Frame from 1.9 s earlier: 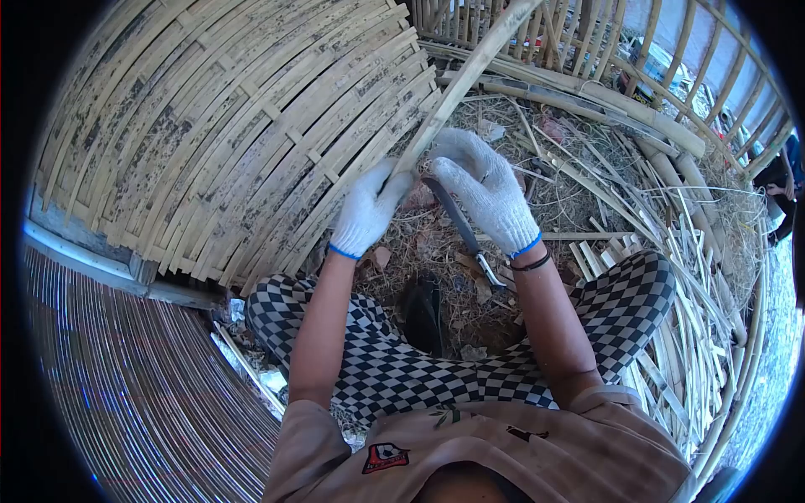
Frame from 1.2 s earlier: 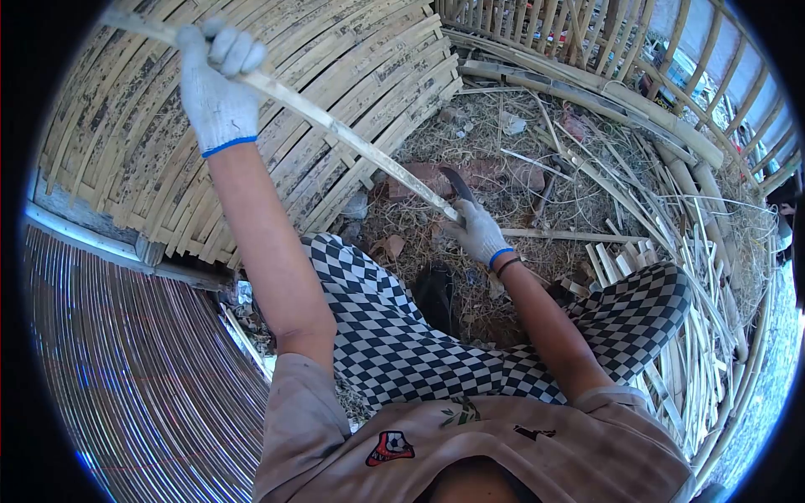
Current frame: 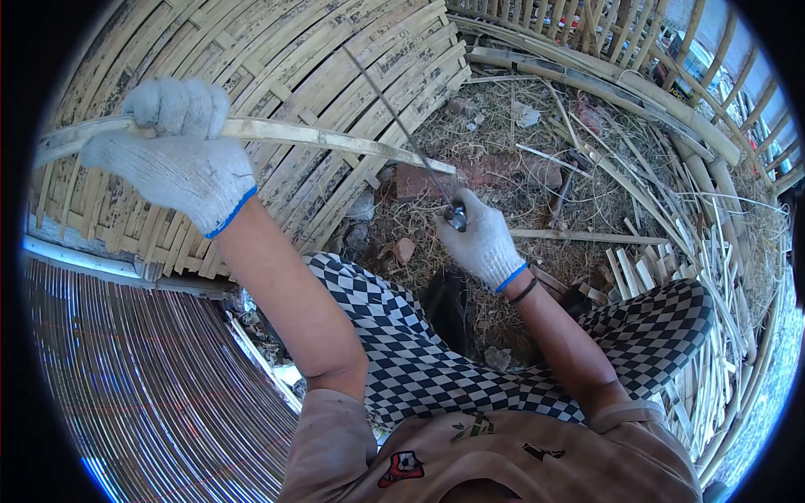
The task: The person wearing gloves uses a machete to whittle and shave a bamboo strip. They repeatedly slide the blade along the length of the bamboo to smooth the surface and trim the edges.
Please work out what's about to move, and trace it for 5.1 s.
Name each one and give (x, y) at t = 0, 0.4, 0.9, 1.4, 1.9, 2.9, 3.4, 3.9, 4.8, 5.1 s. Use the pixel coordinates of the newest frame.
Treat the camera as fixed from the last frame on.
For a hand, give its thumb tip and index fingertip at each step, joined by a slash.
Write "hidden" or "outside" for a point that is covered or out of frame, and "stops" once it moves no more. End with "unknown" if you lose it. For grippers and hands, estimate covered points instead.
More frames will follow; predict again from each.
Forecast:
pale bamboo strip: (249, 128) (255, 136) (253, 137) (257, 126) (253, 124) (280, 116) (273, 115) (260, 121) (262, 114) (269, 106)
machete with metal handle: (413, 145) (413, 143) (388, 152) (371, 138) (433, 166) (400, 154) (406, 160) (417, 164) (414, 164) (394, 136)
left hand: (83, 174)/(150, 145) (81, 192)/(151, 164) (80, 185)/(149, 159) (78, 160)/(148, 146) (82, 139)/(148, 143) (93, 135)/(163, 135) (90, 131)/(164, 134) (101, 136)/(164, 134) (98, 121)/(161, 128) (99, 111)/(165, 117)
right hand: (443, 221)/(454, 207) (434, 210)/(441, 201) (418, 211)/(424, 195) (420, 205)/(421, 190) (452, 213)/(457, 210) (430, 212)/(431, 201) (430, 222)/(433, 219) (434, 222)/(435, 215) (438, 223)/(441, 217) (426, 202)/(425, 196)

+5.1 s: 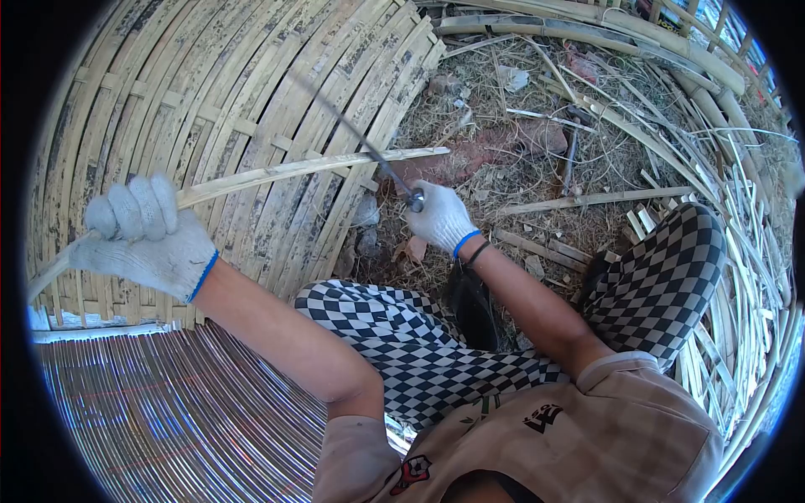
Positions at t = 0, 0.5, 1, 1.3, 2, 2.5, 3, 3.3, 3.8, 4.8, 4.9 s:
pale bamboo strip: (210, 189) (209, 184) (208, 187) (204, 190) (203, 196) (201, 198) (199, 205) (197, 201) (193, 207) stops
machete with metal handle: (367, 146) (382, 143) (416, 157) (375, 169) (353, 163) (378, 147) (443, 170) (435, 169) (434, 176) (451, 178) (446, 176)
left hand: (73, 268)/(123, 250) (69, 268)/(119, 248) (73, 270)/(119, 245) (69, 271)/(120, 246) (64, 265)/(117, 245) (74, 279)/(118, 253) (84, 274)/(124, 253) (81, 270)/(121, 250) (82, 277)/(124, 254) (90, 257)/(127, 246) (91, 251)/(127, 244)
right hand: (416, 206)/(415, 199) (422, 201)/(421, 194) (432, 221)/(435, 212) (428, 221)/(430, 212) (413, 211)/(416, 204) (421, 206)/(429, 193) (449, 179)/(446, 198) (442, 186)/(441, 202) (433, 195)/(428, 204) (448, 195)/(449, 203) (445, 196)/(445, 202)

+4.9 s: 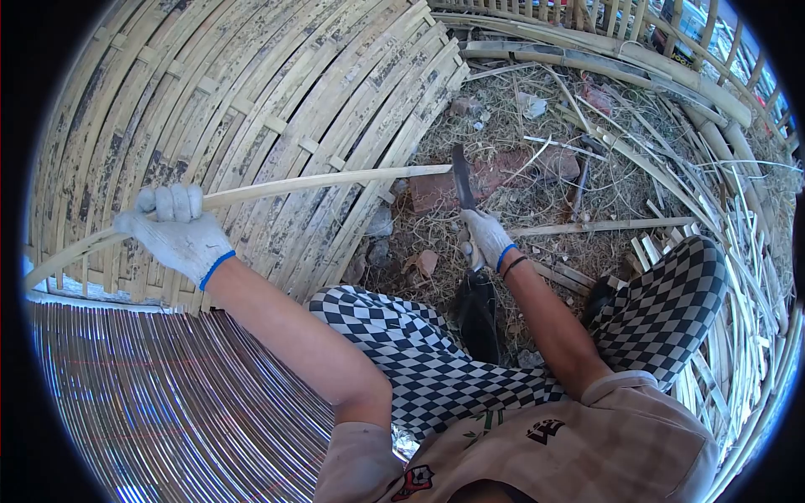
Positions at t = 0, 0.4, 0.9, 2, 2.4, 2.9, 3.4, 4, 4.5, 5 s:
pale bamboo strip: (229, 196) (229, 197) (237, 190) (251, 185) (253, 186) (254, 187) (254, 181) (261, 190) (260, 189) (258, 179)
machete with metal handle: (465, 194) (419, 188) (423, 178) (444, 168) (430, 166) (449, 177) (408, 164) (434, 172) (477, 190) (500, 198)
left hand: (114, 218)/(155, 217) (114, 215)/(154, 211) (115, 221)/(160, 214) (110, 227)/(167, 218) (108, 231)/(169, 222) (108, 224)/(168, 223) (101, 227)/(163, 218) (108, 251)/(170, 235) (106, 253)/(169, 227) (98, 234)/(165, 205)
right hand: (463, 213)/(462, 218) (427, 218)/(426, 216) (424, 227)/(435, 211) (458, 226)/(463, 203) (452, 228)/(457, 208) (464, 229)/(472, 215) (443, 232)/(446, 208) (455, 235)/(460, 218) (479, 233)/(486, 221) (509, 241)/(514, 233)

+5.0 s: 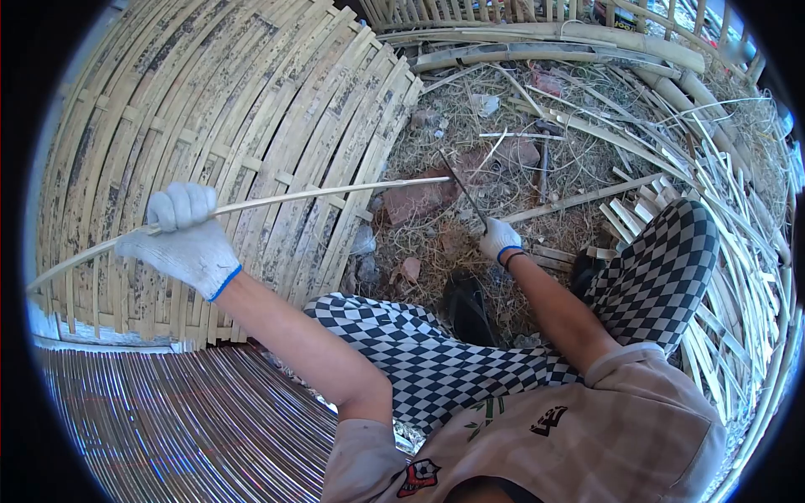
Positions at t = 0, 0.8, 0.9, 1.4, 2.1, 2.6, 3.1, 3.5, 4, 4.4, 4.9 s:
pale bamboo strip: (239, 205) (245, 220) (247, 220) (250, 220) (250, 218) (253, 212) (254, 208) (265, 212) (266, 215) (266, 210) (263, 205)
machete with metal handle: (467, 195) (379, 179) (357, 194) (352, 190) (410, 182) (444, 189) (462, 195) (374, 178) (391, 175) (440, 186) (463, 195)
left hand: (112, 261)/(167, 232) (125, 288)/(175, 251) (122, 281)/(176, 252) (124, 287)/(178, 255) (126, 290)/(177, 254) (119, 285)/(176, 246) (119, 282)/(175, 245) (133, 310)/(177, 263) (136, 313)/(182, 267) (132, 308)/(178, 261) (124, 293)/(176, 250)
right hand: (483, 233)/(486, 225) (417, 245)/(419, 233) (402, 248)/(403, 232) (406, 242)/(405, 226) (435, 231)/(437, 219) (460, 229)/(466, 221) (474, 234)/(476, 223) (413, 223)/(416, 213) (428, 228)/(430, 212) (456, 226)/(458, 213) (475, 232)/(477, 223)

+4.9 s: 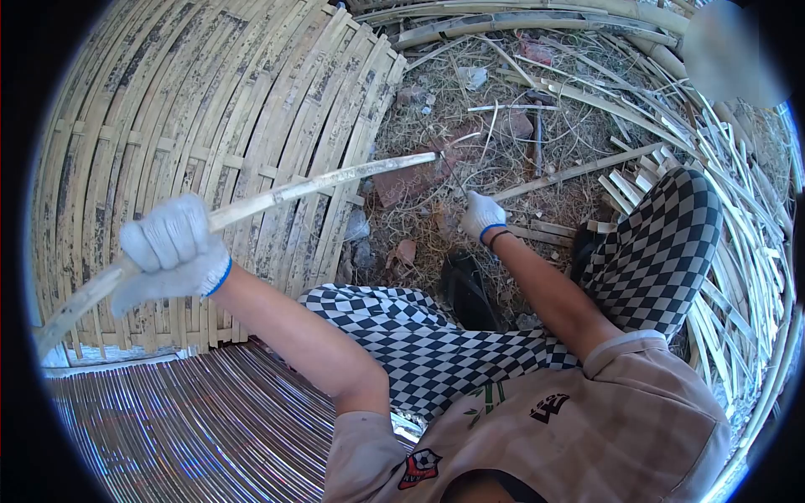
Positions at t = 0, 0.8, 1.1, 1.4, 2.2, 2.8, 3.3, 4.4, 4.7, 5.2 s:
pale bamboo strip: (234, 211) (230, 191) (238, 222) (237, 197) (228, 210) (227, 198) (196, 160) (243, 102) (218, 88) (237, 99)
machete with metal handle: (453, 174) (425, 163) (405, 175) (389, 150) (458, 170) (465, 174) (469, 174) (475, 185) stops
left hand: (113, 319)/(154, 270) (99, 283)/(150, 232) (114, 312)/(163, 280) (104, 288)/(154, 255) (114, 290)/(155, 259) (110, 278)/(153, 237) (137, 183)/(152, 172) (197, 183)/(197, 157) (198, 184)/(205, 149) (236, 153)/(236, 153)
right hand: (468, 212)/(470, 202) (441, 206)/(444, 195) (430, 207)/(429, 195) (421, 206)/(422, 191) (468, 204)/(472, 199) (480, 219)/(486, 206) (450, 205)/(461, 166) (382, 235)/(392, 253) (381, 235)/(399, 268) (391, 238)/(402, 248)

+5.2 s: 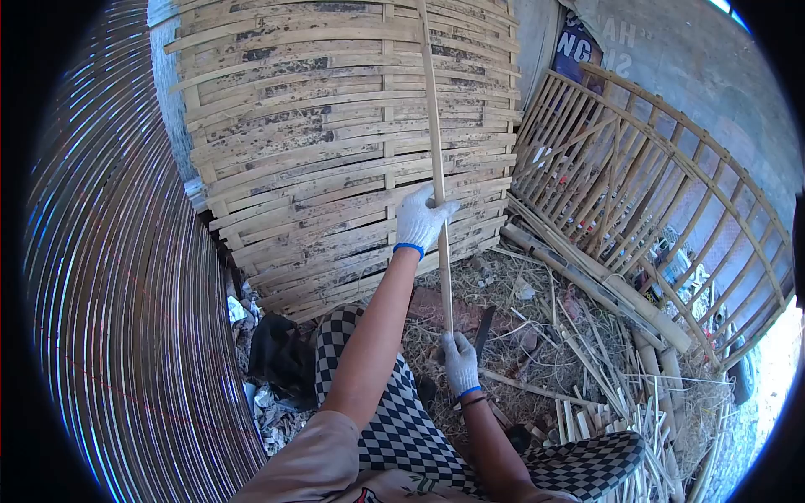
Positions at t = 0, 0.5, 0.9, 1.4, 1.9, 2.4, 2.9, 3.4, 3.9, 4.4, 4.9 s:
pale bamboo strip: (436, 157) (492, 189) (573, 244) (605, 239) (600, 270) (600, 270) (600, 270) (600, 270) (600, 270) hidden hidden
brownish bamboo strip: hidden hidden hidden hidden hidden (633, 420) (628, 417) (618, 401) (668, 372) (701, 277) (593, 260)
left hand: (456, 202)/(446, 198) (485, 236)/(489, 230) (468, 262)/(462, 260) (440, 270)/(428, 272) (406, 265)/(396, 267) (360, 272)/(351, 274) (346, 278)/(336, 278) (347, 283)/(339, 284) (356, 281)/(350, 285) (479, 239)/(471, 239) (474, 193)/(471, 209)
right hand: (446, 333)/(441, 345) (507, 329)/(495, 344) (590, 347)/(573, 355) (642, 315)/(632, 323) (651, 360)/(662, 352) (626, 413)/(634, 412) (616, 417)/(619, 415) (603, 398)/(610, 398) (660, 360)/(660, 359) (695, 269)/(697, 267) (580, 261)/(600, 274)

